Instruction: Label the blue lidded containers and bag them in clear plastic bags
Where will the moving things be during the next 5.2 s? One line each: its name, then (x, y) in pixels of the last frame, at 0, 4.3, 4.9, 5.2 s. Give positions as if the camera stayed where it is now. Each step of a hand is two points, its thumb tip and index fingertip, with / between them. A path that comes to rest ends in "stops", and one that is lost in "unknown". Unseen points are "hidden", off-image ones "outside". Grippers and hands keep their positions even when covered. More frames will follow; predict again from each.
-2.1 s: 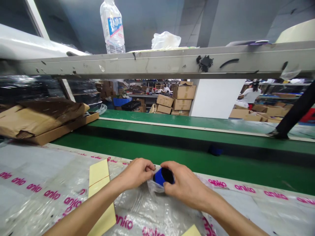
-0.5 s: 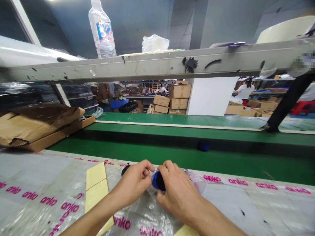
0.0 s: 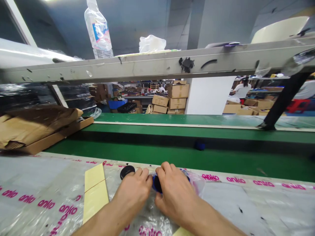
blue container with black lid: (157, 184) (166, 198) stops
clear plastic bag: (153, 186) (167, 200) stops
clear plastic bag: hidden outside (150, 174) (133, 163)
right hand: (164, 192)/(158, 181) outside (159, 164)/(159, 165) (149, 163)/(144, 169)

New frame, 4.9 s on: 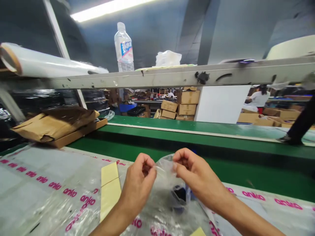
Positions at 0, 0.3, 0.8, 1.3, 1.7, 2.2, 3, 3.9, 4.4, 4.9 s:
blue container with black lid: (141, 176) (141, 176) (141, 176) (141, 176) (141, 176) (141, 176) (140, 178) (140, 173) (142, 173) (149, 188)
clear plastic bag: (165, 174) (148, 163) (140, 161) (140, 156) (139, 159) (138, 160) (140, 167) (140, 166) (141, 173) (150, 186)
left hand: (155, 166)/(154, 168) (133, 164)/(140, 165) (126, 163)/(133, 165) (131, 161)/(136, 155) (131, 162)/(134, 161) (132, 166)/(132, 158) (127, 182)/(132, 184) (134, 176)/(132, 178) (132, 168)/(130, 170) (138, 178)/(139, 177)
right hand: (174, 165)/(174, 166) (163, 164)/(158, 169) (153, 161)/(150, 165) (146, 161)/(147, 162) (147, 159)/(149, 160) (147, 162)/(145, 157) (149, 178)/(148, 181) (147, 174)/(147, 179) (153, 167)/(150, 167) (168, 171)/(163, 171)

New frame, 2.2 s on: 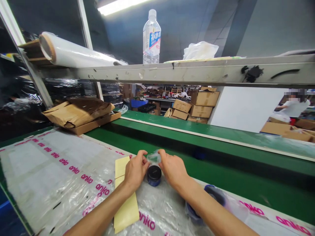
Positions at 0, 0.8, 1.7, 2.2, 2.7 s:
blue container with black lid: (154, 175) (154, 176) (154, 172) (157, 172) (166, 190)
clear plastic bag: (154, 158) (155, 166) (155, 164) (157, 172) (169, 188)
left hand: (147, 162)/(147, 154) (141, 179)/(147, 181) (150, 174)/(148, 175) (149, 166)/(146, 167) (156, 177)/(157, 176)
right hand: (163, 161)/(160, 155) (165, 178)/(163, 182) (163, 174)/(162, 179) (171, 168)/(167, 167) (189, 176)/(183, 174)

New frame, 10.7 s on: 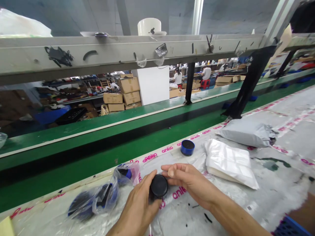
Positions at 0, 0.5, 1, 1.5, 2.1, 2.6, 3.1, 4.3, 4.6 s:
blue container with black lid: (159, 187) (154, 188) (151, 186) (153, 186) (153, 186) (153, 187) (152, 186) (154, 184) (155, 184)
small label sticker: (165, 174) (161, 184) (156, 186) (157, 185) (157, 185) (157, 186) (154, 185) (153, 182) (153, 181)
left hand: (154, 202)/(156, 173) (155, 193)/(151, 178) (157, 188)/(149, 176) stops
right hand: (167, 172)/(168, 176) (165, 183)/(169, 189) (161, 185)/(162, 190) (162, 185)/(162, 189) (162, 185)/(162, 189) (162, 185)/(161, 188) (160, 182)/(159, 174) (226, 169)/(222, 165) (229, 170)/(222, 168)

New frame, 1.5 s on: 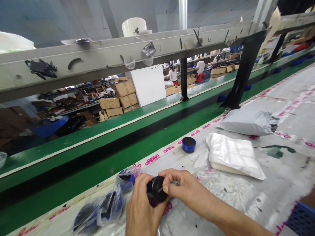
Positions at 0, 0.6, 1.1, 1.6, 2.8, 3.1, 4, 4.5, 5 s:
clear plastic bag: hidden hidden hidden hidden hidden hidden (231, 156) (201, 190) (174, 193)
right hand: (166, 188)/(167, 193) (166, 188)/(166, 192) (166, 188)/(166, 192) (164, 185)/(163, 176) (230, 163)/(225, 159) (233, 164)/(226, 162) (237, 153)/(241, 157) (203, 202)/(203, 204) (188, 179)/(189, 183)

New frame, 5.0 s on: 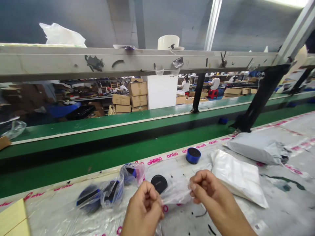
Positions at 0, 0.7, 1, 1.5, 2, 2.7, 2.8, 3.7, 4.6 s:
blue container with black lid: (158, 185) (158, 185) (158, 185) (158, 185) (158, 185) (159, 185) (159, 186) (159, 179) (161, 185)
clear plastic bag: (176, 193) (166, 191) (163, 173) (157, 167) (159, 178) (157, 177) (157, 179) (159, 172) (162, 181)
left hand: (163, 199)/(156, 201) (158, 187)/(164, 180) (150, 179)/(156, 175) (147, 179)/(151, 182) (146, 192)/(153, 196) (147, 189)/(152, 189) (146, 190)/(152, 187) (156, 186)/(153, 188) (149, 169)/(155, 169)

